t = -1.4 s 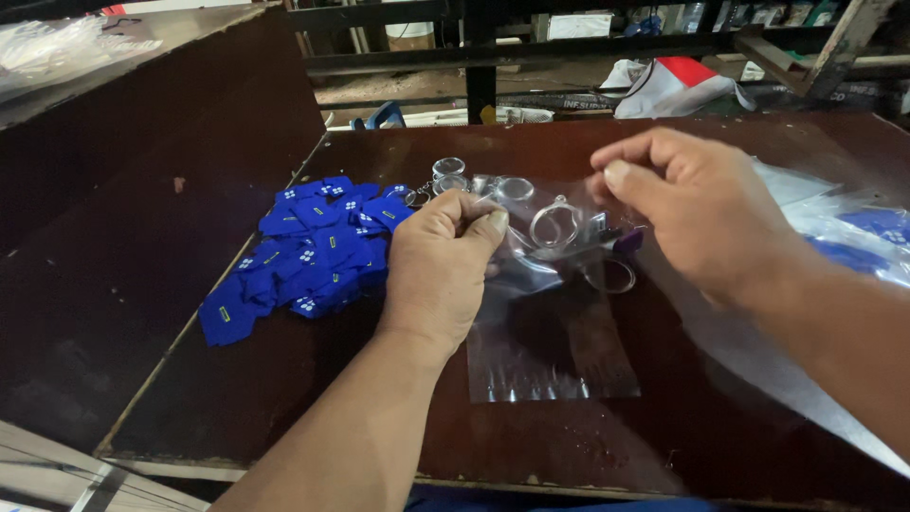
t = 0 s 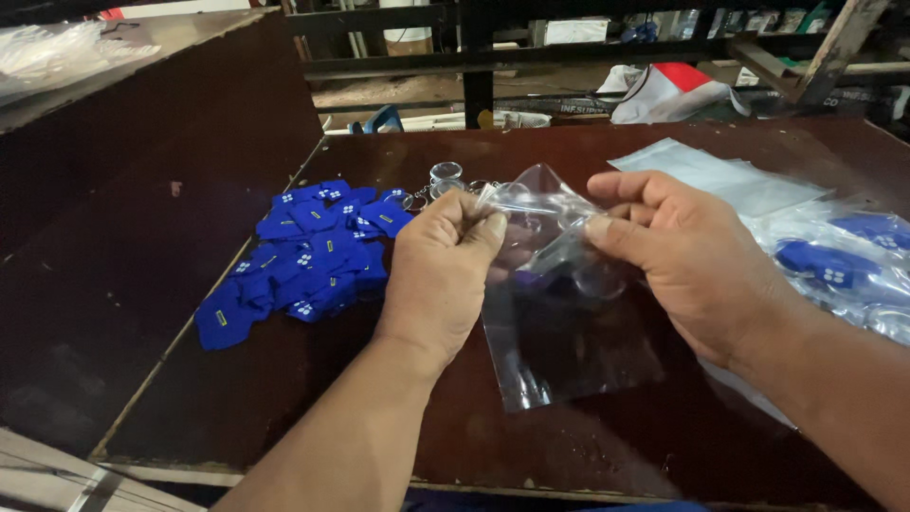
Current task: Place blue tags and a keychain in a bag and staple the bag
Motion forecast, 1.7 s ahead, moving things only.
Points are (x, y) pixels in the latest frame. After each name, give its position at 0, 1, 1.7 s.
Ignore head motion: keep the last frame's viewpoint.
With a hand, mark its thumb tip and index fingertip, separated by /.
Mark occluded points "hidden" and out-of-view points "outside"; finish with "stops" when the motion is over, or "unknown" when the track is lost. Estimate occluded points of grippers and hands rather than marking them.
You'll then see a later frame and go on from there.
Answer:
clear plastic bag: (562, 292) (512, 275) (514, 281)
left hand: (505, 217)/(508, 228) (448, 212)/(448, 221) (452, 216)/(455, 231)
right hand: (588, 232)/(580, 194) (544, 236)/(544, 240) (512, 264)/(491, 262)

